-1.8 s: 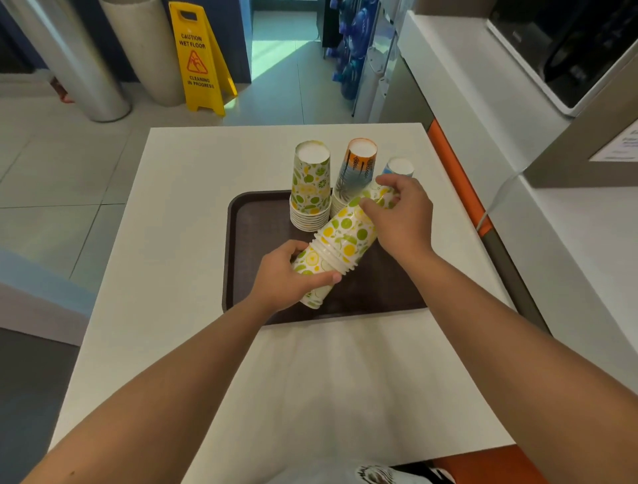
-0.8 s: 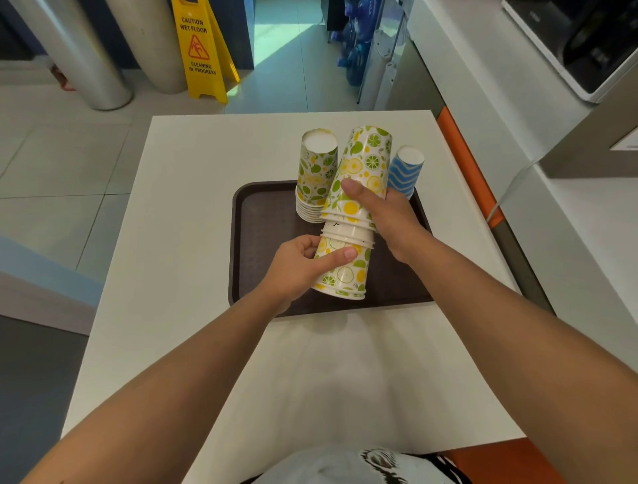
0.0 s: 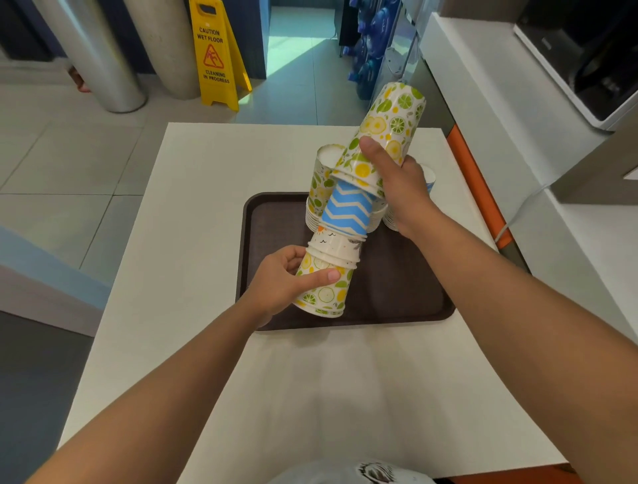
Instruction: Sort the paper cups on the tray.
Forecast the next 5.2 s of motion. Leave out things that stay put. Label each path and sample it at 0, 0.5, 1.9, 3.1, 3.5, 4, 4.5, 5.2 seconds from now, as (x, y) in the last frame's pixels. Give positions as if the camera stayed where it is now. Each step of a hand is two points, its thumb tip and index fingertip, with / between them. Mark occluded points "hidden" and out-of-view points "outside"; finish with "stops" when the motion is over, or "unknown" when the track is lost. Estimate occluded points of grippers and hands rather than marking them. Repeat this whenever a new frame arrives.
lime-patterned paper cups: (382, 138) (349, 97) (331, 172) stops
lime-patterned paper cups: (326, 284) (270, 274) (336, 280) (376, 274) (380, 274) (384, 278) (372, 278) (340, 253)
blue zigzag paper cup: (349, 210) (276, 184) (357, 188) (438, 156) (418, 189) (432, 191) (432, 191) hidden
beach-patterned paper cups: (335, 247) (273, 233) (343, 238) (382, 203) (385, 204) (390, 208) (386, 199) (382, 151)
left hand: (334, 277)/(321, 259) (274, 263)/(265, 248) (342, 269)/(333, 252) (383, 261)/(368, 248) (387, 260)/(372, 249) (393, 264)/(376, 254) (381, 273)/(368, 265) (345, 257)/(334, 250)
right hand: (360, 138)/(370, 149) (319, 112)/(358, 109) (328, 197)/(337, 195) (415, 161)/(437, 158) (398, 202)/(422, 187) (378, 206)/(387, 201) (364, 202)/(368, 202) (363, 161)/(389, 152)

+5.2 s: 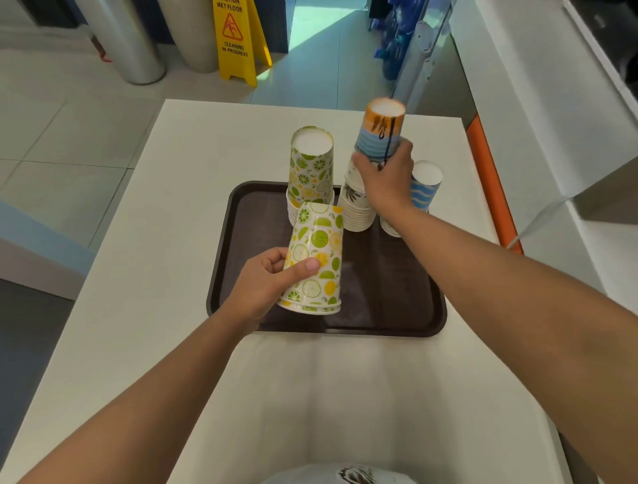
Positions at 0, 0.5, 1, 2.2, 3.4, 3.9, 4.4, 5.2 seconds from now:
lime-patterned paper cups: (314, 258) (302, 218) (296, 66) (315, 153) hidden hidden hidden hidden
beach-patterned paper cups: (376, 145) (365, 166) (365, 164) (365, 164) hidden hidden hidden hidden
stack of beach-patterned cups: (358, 205) (358, 205) (358, 205) (358, 205) (391, 173) (394, 175) (395, 186) (399, 197)
stack of blue zigzag cups: (419, 193) (419, 193) (419, 193) (419, 193) (415, 202) (417, 202) (420, 205) (426, 217)
left hand: (314, 266)/(310, 254) (306, 226)/(297, 220) (312, 85)/(282, 82) (324, 170)/(277, 135) (400, 192)/(373, 164) (405, 195)/(370, 162) (411, 211)/(376, 187) (415, 202)/(389, 193)
right hand: (352, 156)/(385, 145) (348, 177)/(391, 153) (348, 165)/(394, 134) (386, 179)/(416, 154) (397, 202)/(422, 176) (396, 212)/(425, 180) (401, 210)/(421, 188) (408, 211)/(420, 202)

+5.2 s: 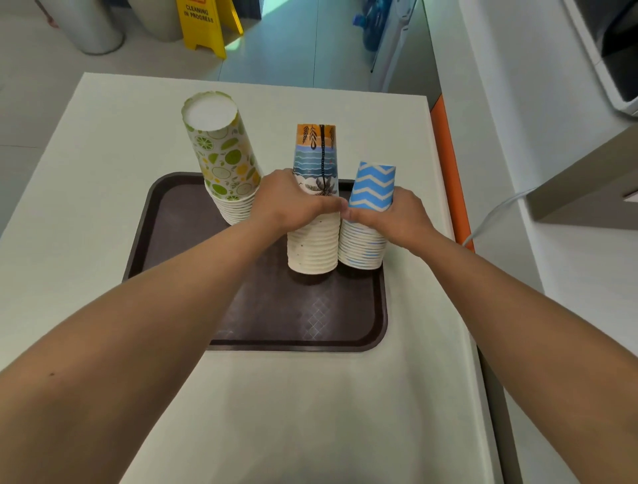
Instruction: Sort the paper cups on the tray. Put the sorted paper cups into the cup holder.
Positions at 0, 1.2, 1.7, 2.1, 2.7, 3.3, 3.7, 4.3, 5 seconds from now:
stack of beach-patterned cups: (315, 199) (308, 240) (305, 236) (306, 230) (316, 211) (322, 252) (363, 304) (626, 419) outside
stack of blue zigzag cups: (367, 216) (379, 255) (375, 252) (371, 255) (376, 256) (402, 272) (483, 367) outside outside
left hand: (348, 201)/(324, 188) (340, 238)/(324, 215) (329, 269)/(314, 225) (332, 268)/(307, 217) (344, 226)/(331, 199) (350, 248)/(334, 245) (412, 296)/(392, 284) outside outside
right hand: (343, 211)/(359, 198) (354, 234)/(374, 234) (349, 232)/(370, 233) (348, 236)/(368, 237) (353, 239)/(372, 239) (375, 250)/(387, 253) (454, 315)/(461, 320) outside outside

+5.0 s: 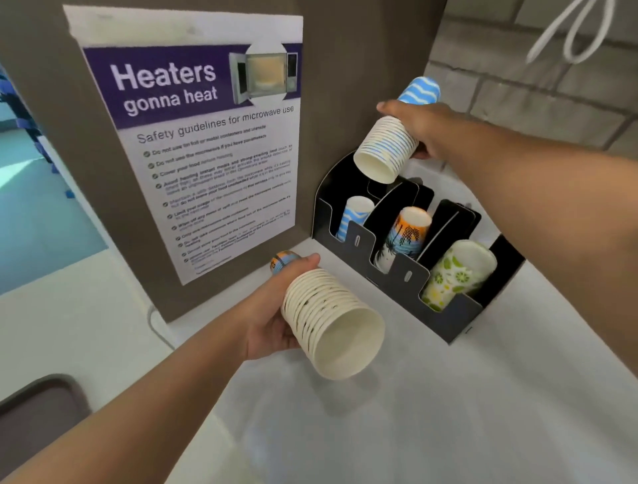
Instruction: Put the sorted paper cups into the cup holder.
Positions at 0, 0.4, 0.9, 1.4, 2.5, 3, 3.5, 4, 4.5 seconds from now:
stack of beach-patterned cups: (325, 315) (334, 308) (336, 313) (328, 314) (345, 242) (386, 190) (427, 212) (424, 216) (424, 236)
stack of blue zigzag cups: (397, 131) (381, 150) (373, 162) (362, 178) (360, 187) stops
left hand: (320, 262)/(326, 291) (317, 258)/(332, 288) (321, 264)/(331, 292) (318, 264)/(322, 290) (336, 205)/(329, 220) (399, 161)/(340, 165) (443, 221)/(406, 186) (439, 219)/(412, 198) (293, 276)/(263, 243)
right hand: (376, 99)/(402, 117) (358, 130)/(378, 140) (345, 147)/(374, 150) (347, 167)/(379, 141) (447, 223)/(464, 194) (457, 292)/(479, 215) (457, 302)/(476, 219) (455, 300)/(475, 222) (288, 304)/(304, 234)

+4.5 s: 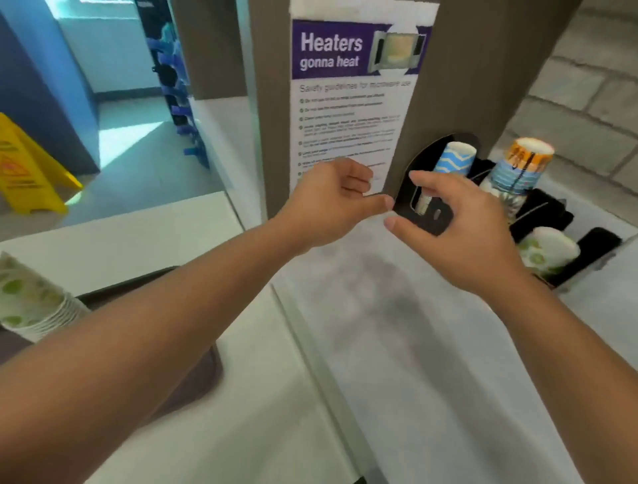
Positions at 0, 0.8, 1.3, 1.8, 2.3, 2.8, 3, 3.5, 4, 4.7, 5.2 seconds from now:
stack of lime-patterned cups: hidden outside outside (8, 299) (13, 297) (2, 295) (10, 303) (85, 285) (262, 263) (495, 177) (563, 173)
left hand: (394, 202)/(372, 179) outside outside (18, 293)/(15, 278) (27, 292)/(23, 279) (8, 272)/(6, 277) (17, 276)/(16, 282) (86, 255)/(93, 261) (267, 223)/(260, 238) (522, 128)/(476, 162) (605, 142)/(546, 162)
right hand: (388, 218)/(408, 174) outside/(40, 266) outside/(20, 278) outside/(21, 282) outside/(27, 284) (1, 332)/(57, 277) (6, 336)/(63, 279) (101, 323)/(166, 264) (340, 326)/(400, 271) (527, 290)/outside (528, 289)/(635, 241)

